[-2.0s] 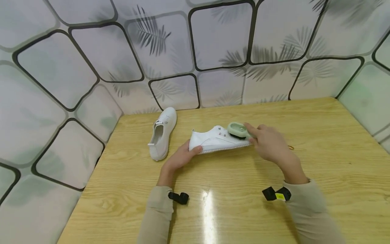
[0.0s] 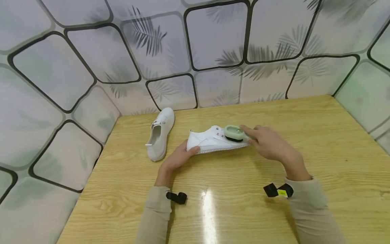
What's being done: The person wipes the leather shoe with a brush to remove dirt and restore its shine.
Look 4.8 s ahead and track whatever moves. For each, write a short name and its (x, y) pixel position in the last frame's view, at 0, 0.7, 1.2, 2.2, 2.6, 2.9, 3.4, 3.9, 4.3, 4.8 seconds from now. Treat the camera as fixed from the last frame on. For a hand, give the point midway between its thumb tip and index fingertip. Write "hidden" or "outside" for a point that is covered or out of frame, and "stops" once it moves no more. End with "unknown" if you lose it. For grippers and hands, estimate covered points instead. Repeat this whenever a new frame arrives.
light green shoe brush: (239, 134) (245, 134) (247, 133) (247, 132) (246, 135) (239, 135) (239, 136) (243, 138) (238, 135) (245, 137)

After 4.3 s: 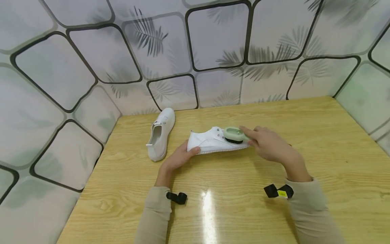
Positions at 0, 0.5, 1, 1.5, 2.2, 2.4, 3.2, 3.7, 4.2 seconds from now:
light green shoe brush: (238, 136) (245, 137) (250, 138) (254, 135) (247, 135) (256, 135) (253, 138) (257, 137) (261, 136)
right hand: (245, 134) (249, 134) (252, 135) (255, 134) (252, 134) (258, 134) (257, 136) (261, 135) (262, 134)

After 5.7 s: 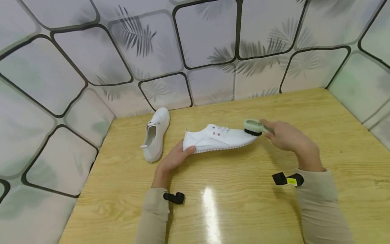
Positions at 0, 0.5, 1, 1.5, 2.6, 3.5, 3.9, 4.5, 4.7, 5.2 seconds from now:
light green shoe brush: hidden (257, 128) (258, 128) (254, 128) (250, 129) (251, 130) (254, 131) (252, 127) (247, 132) (246, 131)

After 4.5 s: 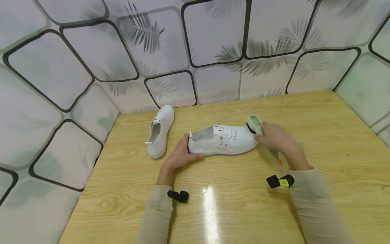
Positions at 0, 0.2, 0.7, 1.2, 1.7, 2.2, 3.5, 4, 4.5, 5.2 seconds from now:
light green shoe brush: (257, 127) (252, 132) (252, 131) (254, 129) (251, 129) (252, 130) (249, 130) (250, 130) (251, 130) (256, 130)

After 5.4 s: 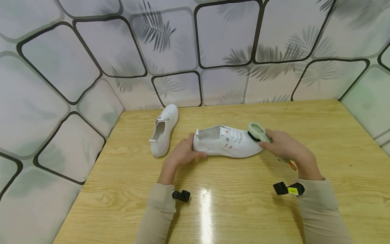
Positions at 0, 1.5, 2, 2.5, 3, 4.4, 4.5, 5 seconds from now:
light green shoe brush: (260, 135) (264, 129) (267, 125) (267, 124) (262, 125) (250, 129) (249, 130) (253, 128)
left hand: (202, 145) (200, 135) (201, 134) stops
right hand: (261, 136) (263, 131) (268, 126) (269, 126) (262, 128) unknown

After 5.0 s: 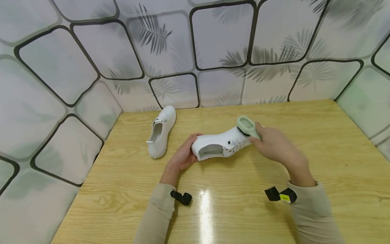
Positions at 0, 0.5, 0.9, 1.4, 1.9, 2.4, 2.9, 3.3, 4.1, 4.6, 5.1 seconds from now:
light green shoe brush: (249, 129) (246, 131) (247, 130) (242, 133) (242, 133) (246, 130) (242, 132) (251, 129) (254, 126) stops

